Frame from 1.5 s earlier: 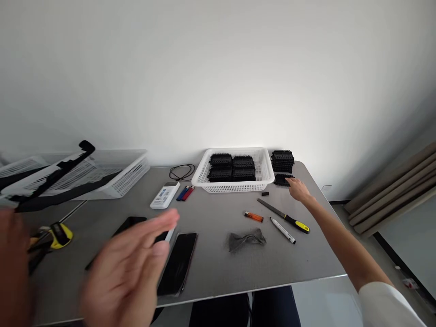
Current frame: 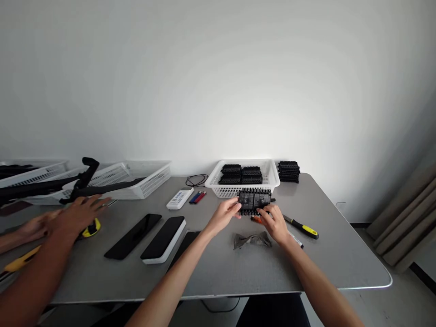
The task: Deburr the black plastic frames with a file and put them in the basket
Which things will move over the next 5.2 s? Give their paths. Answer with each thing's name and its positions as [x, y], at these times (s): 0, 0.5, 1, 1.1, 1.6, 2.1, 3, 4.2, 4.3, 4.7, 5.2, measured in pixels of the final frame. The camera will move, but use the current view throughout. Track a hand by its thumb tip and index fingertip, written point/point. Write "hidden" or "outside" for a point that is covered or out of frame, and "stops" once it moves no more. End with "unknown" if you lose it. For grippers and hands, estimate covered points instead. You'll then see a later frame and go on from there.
black plastic frame: [254, 202] [247, 196] [248, 194] [248, 194] [247, 196] [256, 200] [258, 202] [263, 205] [262, 204] [257, 203] [257, 204]
orange lighter: [258, 219] [258, 219] [257, 220] [258, 220] [247, 210] [250, 221] [251, 222] [252, 217] [254, 217] [264, 212] [266, 212]
left hand: [244, 207]/[247, 203] [239, 199]/[238, 195] [239, 199]/[237, 194] [238, 201]/[237, 195] [239, 204]/[238, 198] [246, 209]/[246, 203] [247, 211]/[248, 204] [250, 214]/[254, 207] [250, 213]/[253, 207] [246, 211]/[248, 204] [246, 210]/[247, 204]
right hand: [262, 218]/[255, 211] [266, 210]/[267, 201] [256, 221]/[257, 221] [258, 219]/[258, 220] [245, 209]/[245, 215] [249, 213]/[250, 220] [249, 212]/[251, 221] [255, 213]/[256, 218] [257, 212]/[257, 216] [265, 205]/[266, 210] [267, 204]/[268, 210]

